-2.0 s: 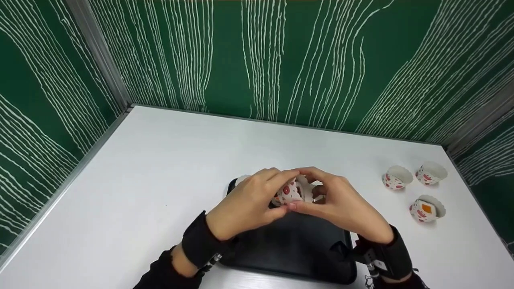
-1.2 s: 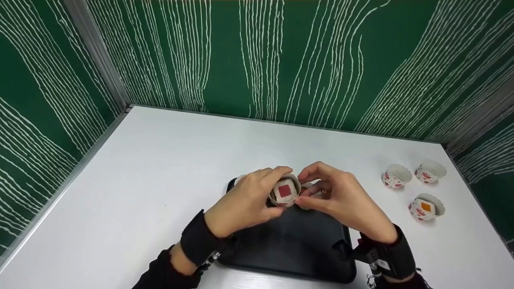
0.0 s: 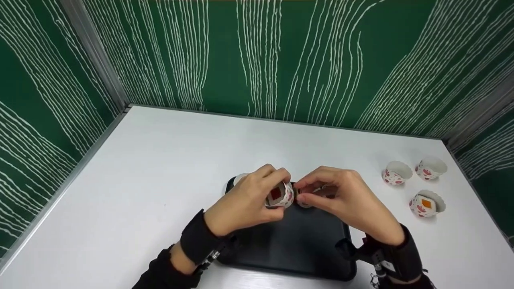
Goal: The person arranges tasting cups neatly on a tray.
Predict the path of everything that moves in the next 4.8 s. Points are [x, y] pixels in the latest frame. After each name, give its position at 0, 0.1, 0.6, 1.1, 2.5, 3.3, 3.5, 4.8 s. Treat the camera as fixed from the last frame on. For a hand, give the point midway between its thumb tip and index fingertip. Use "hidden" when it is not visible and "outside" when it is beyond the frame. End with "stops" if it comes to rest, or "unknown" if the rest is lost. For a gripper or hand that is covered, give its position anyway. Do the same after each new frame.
floral paper cup with dark-red-centered square sushi: [279, 195] [280, 196] [269, 208] [260, 215] [245, 222] stops
left hand: [296, 194] [296, 195] [288, 206] [278, 215] [257, 224] [258, 219] [257, 215] [263, 151]
right hand: [308, 193] [311, 192] [316, 188] [321, 184] [323, 184] [325, 183] [325, 182] [341, 164]

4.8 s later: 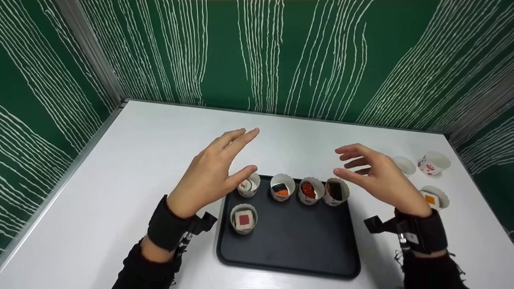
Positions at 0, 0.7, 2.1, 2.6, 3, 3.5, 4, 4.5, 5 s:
floral paper cup with bright-orange-dot sushi: [402, 167] [402, 167] [392, 168] [386, 163] [375, 161] [359, 163] [338, 172] [321, 181] [318, 184]
left hand: [267, 148] [268, 147] [272, 148] [282, 148] [296, 152] [306, 157] [317, 166] [323, 172] [321, 176]
right hand: [346, 160] [390, 154] [401, 161] [392, 155] [379, 151] [361, 151] [341, 159] [325, 167] [321, 169]

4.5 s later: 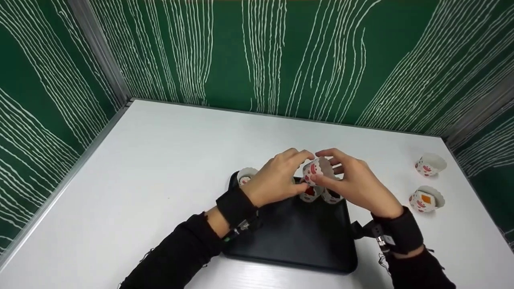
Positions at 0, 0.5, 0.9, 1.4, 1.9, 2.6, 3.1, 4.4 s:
floral paper cup with bright-orange-dot sushi: [318, 172] [313, 175] [308, 176] [301, 180] [295, 185] [292, 194] [285, 207] [284, 217]
left hand: [321, 170] [319, 173] [315, 175] [312, 180] [312, 186] [306, 195] [302, 209] [294, 222]
right hand: [324, 165] [320, 167] [318, 170] [317, 179] [317, 187] [339, 193] [362, 189] [369, 186]

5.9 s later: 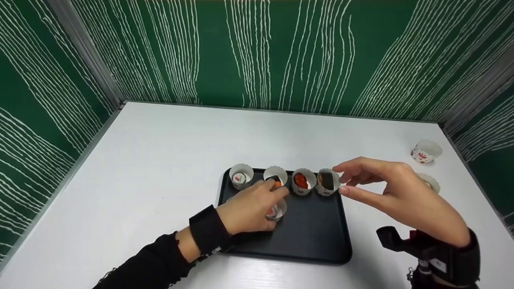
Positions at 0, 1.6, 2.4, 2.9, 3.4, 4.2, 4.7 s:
floral paper cup with green-centered sushi: [426, 152] [426, 152] [426, 152] hidden hidden [401, 139] [394, 141]
left hand: [290, 209] [266, 184] [260, 180] [259, 178] [259, 179] [265, 179] [270, 172]
right hand: [347, 182] [417, 133] [427, 135] unknown

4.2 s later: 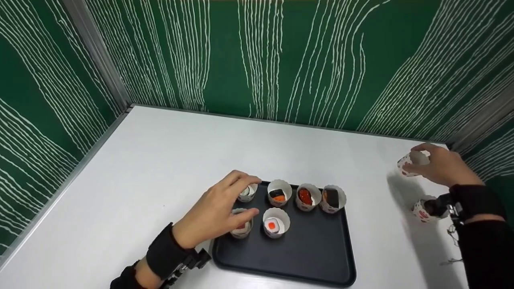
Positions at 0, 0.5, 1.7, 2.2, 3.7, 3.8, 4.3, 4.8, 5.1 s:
floral paper cup with green-centered sushi: [413, 164] [406, 165] [349, 185] [335, 197] [320, 208] [320, 207] [318, 208] [315, 206] [312, 207]
left hand: [270, 195] [276, 188] [311, 189] [323, 197] [322, 205] stops
right hand: [418, 157] [409, 156] [354, 177] [340, 191] [327, 205] [327, 205] [331, 207] stops

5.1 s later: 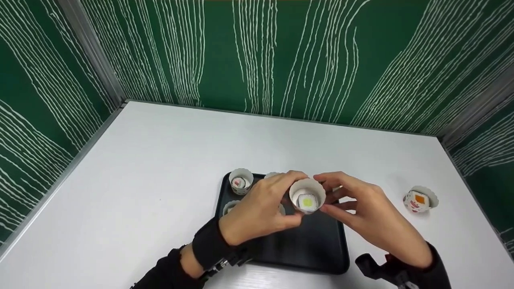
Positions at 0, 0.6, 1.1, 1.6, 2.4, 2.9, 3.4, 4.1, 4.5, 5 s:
floral paper cup with green-centered sushi: [307, 196] [303, 197] [299, 200] [300, 206] [306, 214] [309, 220] stops
left hand: [315, 196] [317, 197] [318, 198] [318, 206] [324, 216] [323, 223] [319, 224] stops
right hand: [325, 194] [330, 202] [325, 206] [328, 206] [372, 193] [379, 192] stops

